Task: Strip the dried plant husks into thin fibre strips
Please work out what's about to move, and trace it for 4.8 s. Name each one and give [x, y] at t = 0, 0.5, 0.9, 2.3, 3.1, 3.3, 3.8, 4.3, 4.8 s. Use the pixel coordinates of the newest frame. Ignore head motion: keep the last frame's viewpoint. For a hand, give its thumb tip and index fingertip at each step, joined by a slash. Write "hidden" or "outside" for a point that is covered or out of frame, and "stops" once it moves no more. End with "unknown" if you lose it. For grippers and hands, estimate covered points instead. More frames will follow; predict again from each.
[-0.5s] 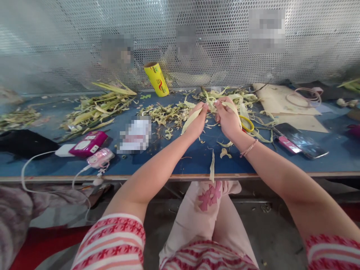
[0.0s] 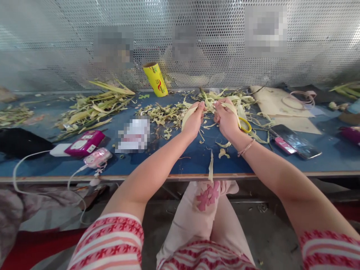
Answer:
pale dried husk strip: [209, 106] [213, 107] [214, 107] [214, 108] [210, 114] [209, 114] [213, 112] stops
left hand: [202, 96]/[205, 109] [211, 103]/[208, 115] [217, 106]/[210, 115] [213, 108]/[212, 112] [195, 99]/[203, 111] [199, 105]/[202, 109] [205, 102]/[213, 104] [209, 111]/[209, 113] [212, 115]/[212, 111]
right hand: [213, 99]/[218, 106] [217, 97]/[222, 104] [218, 94]/[223, 104] [215, 95]/[221, 105] [220, 106]/[216, 111] [217, 107]/[215, 112] [212, 110]/[218, 114] [213, 112]/[212, 114] [211, 115]/[215, 117]

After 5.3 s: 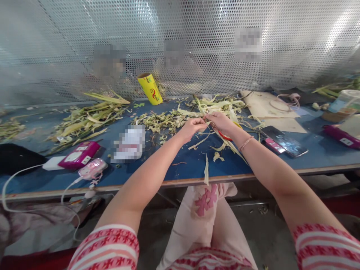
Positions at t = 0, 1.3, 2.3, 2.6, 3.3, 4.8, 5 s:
left hand: [208, 126]/[204, 128] [197, 115]/[194, 116] [209, 123]/[205, 121] [205, 117]/[199, 117] [204, 128]/[202, 129] [196, 117]/[197, 121] [198, 116]/[199, 123]
right hand: [205, 116]/[204, 122] [201, 125]/[196, 123] [203, 113]/[208, 121] [204, 115]/[208, 122] [205, 112]/[207, 117] [210, 124]/[207, 128] [209, 124]/[207, 130]

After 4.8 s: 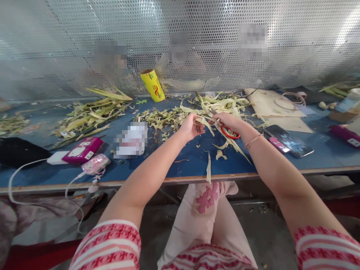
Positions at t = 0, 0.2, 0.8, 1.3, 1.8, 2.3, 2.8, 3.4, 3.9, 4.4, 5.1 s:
pale dried husk strip: [205, 121] [205, 123] [206, 120] [207, 118] [207, 117] [207, 118] [207, 119] [211, 116] [210, 116] [211, 118] [212, 116]
left hand: [199, 114]/[200, 118] [201, 113]/[202, 120] [198, 116]/[197, 119] [199, 116]/[198, 119] [195, 119]/[191, 119] [196, 116]/[193, 119] [197, 114]/[198, 118] [207, 116]/[209, 124] [209, 122]/[209, 124] [210, 123]/[207, 122] [213, 121]/[212, 125]
right hand: [213, 121]/[210, 125] [212, 121]/[210, 128] [213, 113]/[211, 110] [212, 106]/[213, 103] unknown

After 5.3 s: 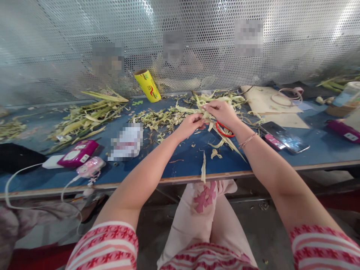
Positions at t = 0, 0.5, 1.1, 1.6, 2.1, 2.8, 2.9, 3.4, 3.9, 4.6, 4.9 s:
pale dried husk strip: [206, 117] [201, 118] [203, 111] [203, 110] [204, 111] [206, 111] [207, 111] [208, 110] [203, 117] [200, 112] [199, 114]
left hand: [206, 120]/[206, 123] [206, 117]/[205, 118] [203, 113]/[201, 115] [206, 116]/[203, 117] [208, 118]/[202, 117] [211, 121]/[203, 114] [210, 122]/[203, 113] [216, 128]/[210, 117] [199, 105]/[202, 110] [200, 105]/[194, 114] [196, 104]/[193, 111]
right hand: [204, 106]/[200, 110] [201, 112]/[196, 110] [204, 102]/[206, 111] [203, 101]/[207, 107] [205, 100]/[208, 102] [205, 99]/[210, 104] [207, 98]/[211, 103] [213, 93]/[217, 100] [204, 99]/[208, 104] [196, 105]/[203, 113] [199, 105]/[203, 110]

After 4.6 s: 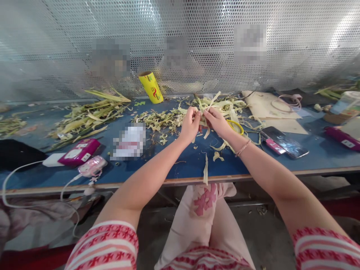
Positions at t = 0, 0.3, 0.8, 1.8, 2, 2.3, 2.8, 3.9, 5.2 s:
left hand: [204, 108]/[198, 116] [200, 106]/[197, 113] [195, 104]/[194, 109] [202, 107]/[200, 114] [203, 109]/[200, 117] [198, 106]/[199, 116] [197, 105]/[195, 115] [192, 101]/[193, 113] [202, 107]/[204, 107]
right hand: [200, 108]/[206, 116] [202, 108]/[206, 113] [208, 103]/[212, 111] [203, 105]/[205, 117] [201, 107]/[205, 119] [202, 107]/[203, 116] unknown

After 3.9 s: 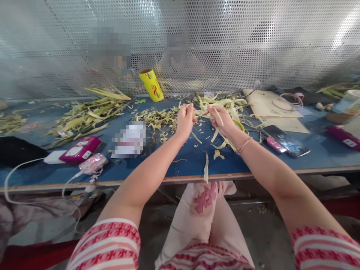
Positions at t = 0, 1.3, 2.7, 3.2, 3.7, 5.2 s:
pale dried husk strip: [203, 112] [205, 116] [206, 122] [209, 120] [210, 119] [199, 120]
left hand: [193, 99]/[193, 111] [202, 105]/[205, 105] [205, 118]/[207, 119] [204, 121]/[204, 119] [209, 118]/[208, 126] [192, 111]/[190, 113]
right hand: [206, 101]/[208, 113] [209, 113]/[217, 116] [205, 119]/[208, 121] [209, 115]/[210, 113] [209, 115]/[210, 114] [205, 126]/[207, 124]

